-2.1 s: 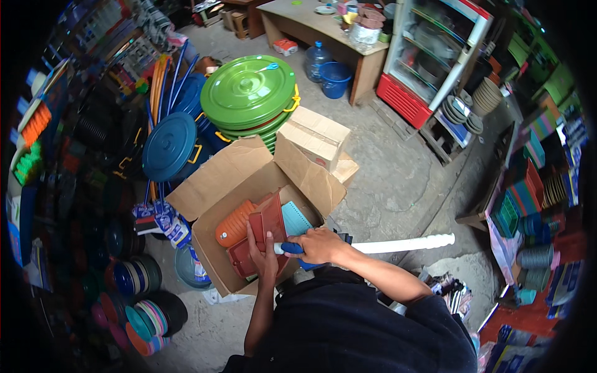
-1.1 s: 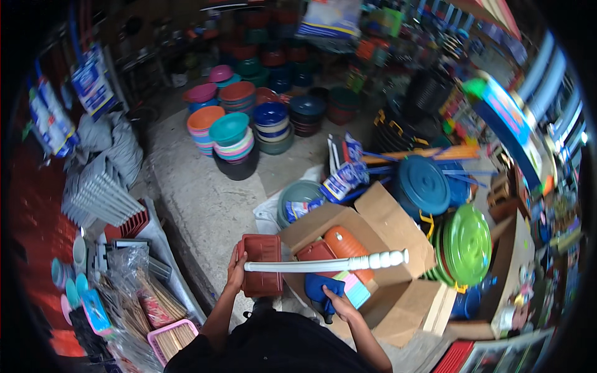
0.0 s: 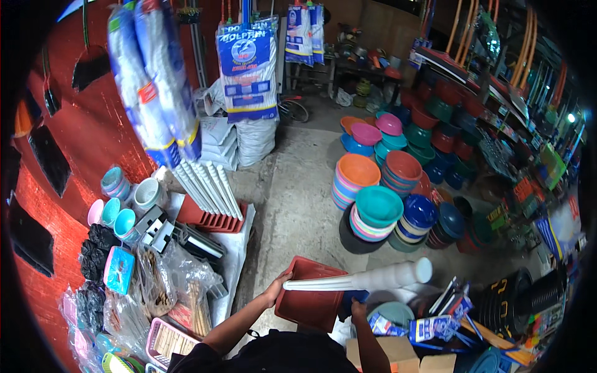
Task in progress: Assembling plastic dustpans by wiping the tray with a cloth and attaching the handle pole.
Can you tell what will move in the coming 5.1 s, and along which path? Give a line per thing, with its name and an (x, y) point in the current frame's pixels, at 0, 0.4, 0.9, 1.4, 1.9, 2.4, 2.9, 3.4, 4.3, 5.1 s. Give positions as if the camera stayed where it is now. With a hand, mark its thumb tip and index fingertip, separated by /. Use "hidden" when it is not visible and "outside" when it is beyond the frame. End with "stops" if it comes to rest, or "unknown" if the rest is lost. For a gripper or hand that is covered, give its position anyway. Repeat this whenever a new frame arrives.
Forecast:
red dustpan with white handle: (311, 294) (326, 254) (334, 213) (316, 170) (285, 161) (263, 163) (227, 150) (211, 163) (195, 181) (183, 202)
blue and grey cloth: (354, 300) (361, 253) (364, 215) (343, 160) (289, 139) (253, 145) (223, 134) (192, 158) (173, 188) (167, 208)
left hand: (292, 273)/(295, 271) (307, 232)/(314, 237) (311, 187)/(314, 192) (287, 164)/(290, 168) (264, 179)/(259, 182) (256, 191)/(251, 190) (218, 162)/(216, 171) (217, 170)/(222, 168) (207, 165)/(208, 174) (192, 179)/(196, 187)
right hand: (354, 298)/(354, 297) (355, 253)/(352, 256) (355, 217)/(360, 219) (336, 162)/(338, 164) (287, 145)/(286, 146) (259, 149)/(258, 151) (228, 139)/(226, 139) (199, 160)/(196, 162) (179, 186)/(176, 190) (173, 205)/(170, 209)

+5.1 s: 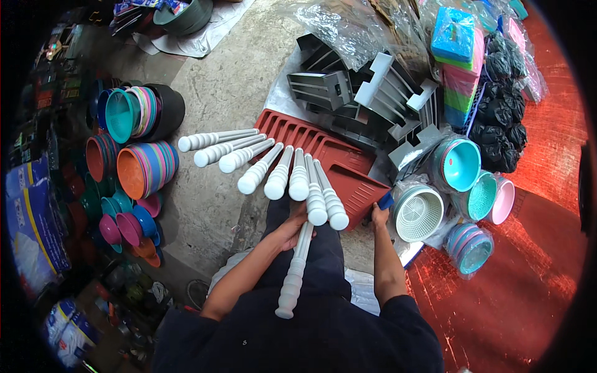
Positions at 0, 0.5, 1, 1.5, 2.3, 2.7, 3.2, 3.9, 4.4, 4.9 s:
red dustpan with white handle: (350, 194) (346, 185) (345, 179) (338, 173) (342, 172) (353, 168) (346, 177) stops
blue and grey cloth: (385, 201) (384, 188) (366, 189) (340, 178) (346, 189) (353, 185) (326, 204) (234, 189) (196, 171) (168, 145)
left hand: (313, 215)/(314, 206) (321, 199)/(325, 202) (330, 177)/(332, 185) (321, 171)/(327, 174) (313, 167)/(323, 166) (315, 177)/(325, 171) (286, 206)/(296, 203) (217, 207)/(226, 200) (179, 206)/(184, 199) (141, 179)/(146, 171)
right hand: (375, 202)/(380, 200) (375, 189)/(378, 188) (360, 191)/(361, 193) (338, 184)/(340, 185) (343, 195)/(344, 194) (342, 195)/(343, 193) (323, 213)/(324, 202) (236, 202)/(240, 193) (193, 178)/(201, 172) (164, 145)/(169, 143)

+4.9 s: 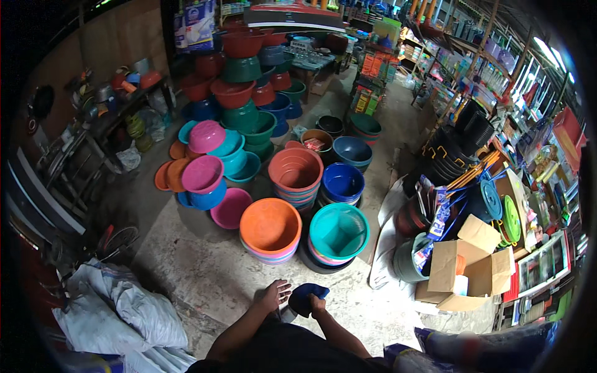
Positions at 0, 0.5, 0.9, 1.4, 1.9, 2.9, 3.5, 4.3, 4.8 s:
blue and grey cloth: (307, 297) (344, 298) (369, 311) (386, 331) (420, 336) (464, 325) (478, 309) (460, 296) (445, 292)
left hand: (281, 281)/(287, 283) (334, 264)/(336, 270) (358, 270)/(356, 277) (393, 282)/(389, 288) (425, 300)/(422, 305) (463, 301)/(459, 306) (459, 299)/(454, 303) (437, 295)/(432, 297) (430, 286)/(427, 279)
right hand: (308, 295)/(307, 297) (346, 296)/(345, 297) (368, 310)/(365, 312) (389, 329)/(384, 330) (422, 337)/(417, 337) (466, 324)/(462, 327) (479, 310)/(476, 310) (463, 294)/(459, 297) (448, 293)/(444, 296)

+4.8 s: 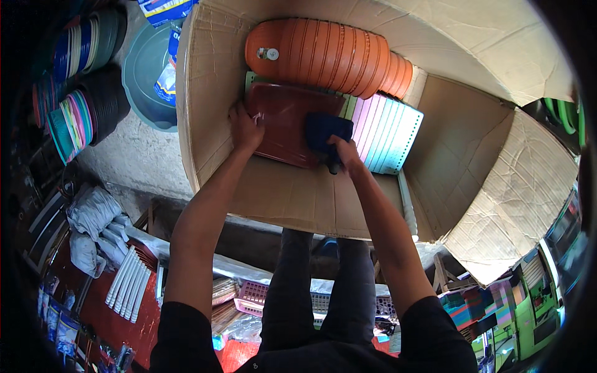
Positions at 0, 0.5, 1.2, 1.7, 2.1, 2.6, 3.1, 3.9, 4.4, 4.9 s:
blue and grey cloth: (327, 134) (349, 145) (494, 260) outside hidden hidden outside (487, 368) outside hidden
red dustpan tray: (288, 124) (301, 149) (394, 334) outside outside outside outside outside outside outside
left hand: (257, 119)/(239, 102) (265, 143)/(254, 123) (281, 288)/(307, 254) outside outside outside outside outside/(453, 372) outside outside
right hand: (328, 142)/(329, 141) (356, 149)/(352, 145) (482, 276)/(477, 258) outside unknown

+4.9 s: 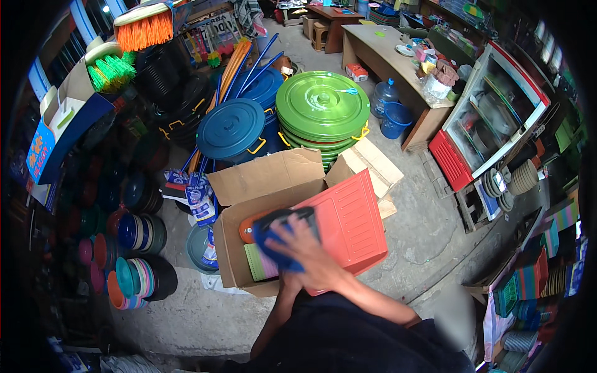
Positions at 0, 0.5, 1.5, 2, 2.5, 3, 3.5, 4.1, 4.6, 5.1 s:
blue and grey cloth: (285, 238) (296, 239) (294, 258) (287, 271) (292, 287) (323, 213) (271, 269) (280, 234) (291, 275) (303, 211)
red dustpan tray: (336, 229) (318, 225) (284, 227) (231, 259) (265, 285) (288, 260) (303, 234) (292, 232) (255, 232) (263, 253)
left hand: (293, 255)/(294, 241) (269, 250)/(281, 235) (232, 266)/(243, 248) (187, 291)/(201, 278) (224, 277)/(224, 271) (244, 272)/(258, 266) (253, 270)/(265, 260) (247, 263)/(263, 248) (210, 272)/(216, 255) (209, 281)/(222, 256)
right hand: (292, 260)/(280, 232) (298, 267)/(287, 241) (294, 281)/(287, 255) (292, 297)/(277, 277) (290, 301)/(281, 287) (325, 218)/(320, 206) (282, 298)/(261, 276) (286, 268)/(269, 243) (308, 303)/(281, 286) (309, 217)/(309, 203)

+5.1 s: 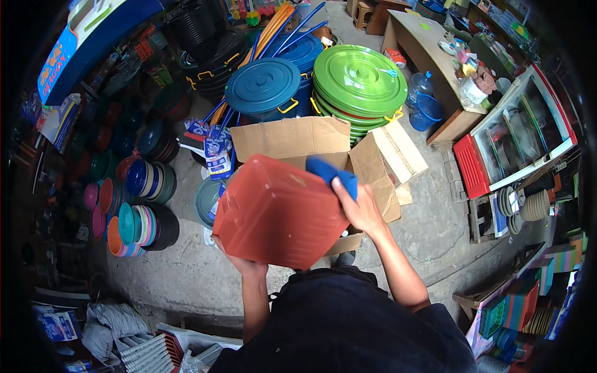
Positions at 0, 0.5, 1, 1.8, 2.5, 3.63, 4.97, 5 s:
blue and grey cloth: (332, 175) (318, 253) (323, 265) (341, 227) (367, 221) (349, 197) (319, 225) (322, 222)
red dustpan tray: (281, 213) (282, 244) (303, 239) (299, 252) (295, 225) (250, 199) (205, 233) (204, 233)
white handle pole: (344, 233) (344, 233) (344, 233) (349, 223) (353, 216) (310, 230) (310, 240) (311, 238)
left hand: (216, 235)/(236, 209) (229, 239)/(245, 232) (273, 255)/(270, 246) (281, 250)/(272, 248) (287, 252)/(297, 248) (286, 222)/(301, 221) (248, 251)/(269, 267) (247, 248)/(269, 260)
right hand: (337, 183)/(339, 169) (323, 254)/(324, 246) (333, 264)/(330, 256) (339, 235)/(350, 226) (359, 233)/(370, 222) (347, 212)/(349, 201) (326, 223)/(322, 213) (330, 220)/(327, 210)

